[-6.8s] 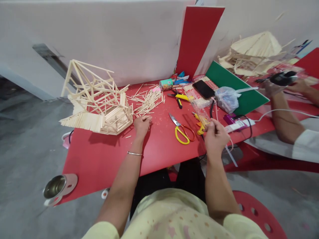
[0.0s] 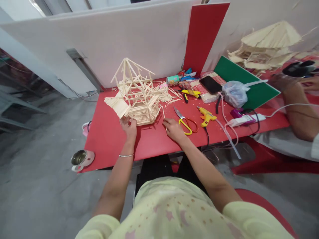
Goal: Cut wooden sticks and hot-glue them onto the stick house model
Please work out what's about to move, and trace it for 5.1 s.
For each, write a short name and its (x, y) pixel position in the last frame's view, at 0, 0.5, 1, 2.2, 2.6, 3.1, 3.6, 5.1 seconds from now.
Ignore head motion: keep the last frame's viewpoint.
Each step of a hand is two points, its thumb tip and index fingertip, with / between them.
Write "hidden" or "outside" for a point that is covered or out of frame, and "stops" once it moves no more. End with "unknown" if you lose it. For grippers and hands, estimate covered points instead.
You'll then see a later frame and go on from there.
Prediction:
wooden stick house model: hidden hidden (139, 98) (133, 98) (135, 97) (137, 94) stops
right hand: (167, 126)/(161, 123) (167, 127)/(162, 126) (166, 127)/(162, 126) (165, 128)/(162, 127) (166, 127)/(162, 126) (166, 126)/(163, 122) (168, 108)/(166, 107) (169, 116)/(167, 114)

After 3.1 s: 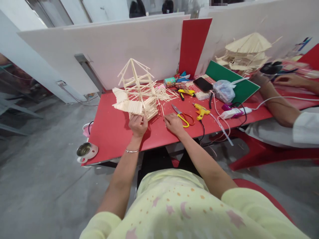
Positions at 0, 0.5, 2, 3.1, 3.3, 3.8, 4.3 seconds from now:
left hand: (145, 117)/(143, 123) (168, 122)/(166, 128) (162, 118)/(160, 116) (160, 107)/(161, 113) (168, 112)/(168, 114) (165, 112)/(163, 112) (163, 112)/(160, 112)
right hand: (166, 119)/(163, 117) (166, 104)/(165, 104) (168, 108)/(166, 107) (165, 110)/(163, 110) (171, 110)/(169, 110) (171, 99)/(170, 100) (169, 96)/(167, 96)

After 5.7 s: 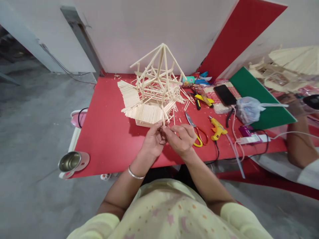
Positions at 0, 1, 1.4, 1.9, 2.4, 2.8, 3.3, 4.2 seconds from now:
scissors with yellow and red handles: (194, 129) (194, 129) (194, 127) (192, 132) (192, 137) (188, 136) (194, 127) (191, 127)
short wooden stick: (164, 122) (166, 126) (179, 129) (180, 122) (183, 121) (181, 124) (182, 124) hidden
left hand: (163, 121)/(165, 123) (166, 124)/(165, 127) (182, 133)/(177, 132) (185, 121)/(180, 123) (188, 122)/(184, 123) (186, 125)/(184, 127) (186, 124)/(181, 125) (187, 125)/(181, 126)
right hand: (167, 129)/(164, 127) (171, 136)/(170, 131) (196, 137)/(196, 128) (197, 138)/(198, 129) (188, 139)/(194, 129) (184, 137)/(188, 128) (192, 131)/(197, 125) (167, 88)/(168, 93)

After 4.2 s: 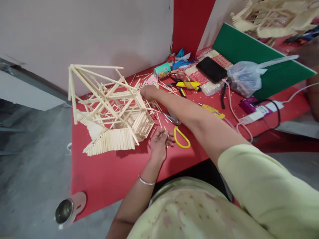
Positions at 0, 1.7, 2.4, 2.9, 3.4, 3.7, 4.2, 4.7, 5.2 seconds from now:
short wooden stick: hidden (169, 137) (135, 146) (135, 146) (135, 145) (136, 145) (137, 145) (147, 156) (161, 151)
left hand: (169, 131)/(166, 131) (165, 141)/(161, 138) (132, 146)/(137, 143) (133, 146)/(135, 145) (133, 144)/(134, 145) (132, 145)/(133, 146) (132, 144)/(135, 144) (148, 160)/(149, 158) (164, 154)/(161, 150)
right hand: (139, 92)/(143, 96) (175, 138)/(174, 132) (143, 151)/(133, 153) (142, 149)/(133, 151) (140, 149)/(136, 148) (141, 148)/(136, 145) (141, 150)/(138, 146) (178, 138)/(181, 127) (182, 137)/(184, 126)

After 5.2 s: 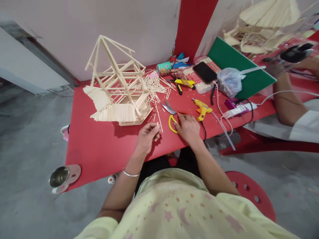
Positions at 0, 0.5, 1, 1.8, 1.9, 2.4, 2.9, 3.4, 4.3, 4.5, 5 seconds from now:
scissors with yellow and red handles: (173, 116) (175, 116) (175, 116) (175, 116) (175, 116) (175, 116) (173, 117) (175, 133) (168, 134) (166, 134) (164, 137)
yellow hot glue gun: (202, 109) (202, 109) (204, 108) (192, 94) (190, 91) (190, 109) stops
short wooden stick: (158, 125) (160, 125) (143, 122) (138, 122) (139, 123) (152, 125) (158, 122) (163, 122) (159, 126) (157, 125) (154, 128)
left hand: (161, 126)/(158, 127) (163, 125)/(159, 127) (144, 125)/(143, 127) (138, 124)/(139, 127) (140, 126)/(142, 128) (153, 128)/(155, 125) (160, 124)/(160, 121) (167, 123)/(167, 120) (163, 127)/(166, 128) (160, 126)/(163, 127) (156, 129)/(160, 129)
right hand: (176, 123)/(179, 114) (212, 116)/(214, 115) (202, 113)/(203, 114) unknown

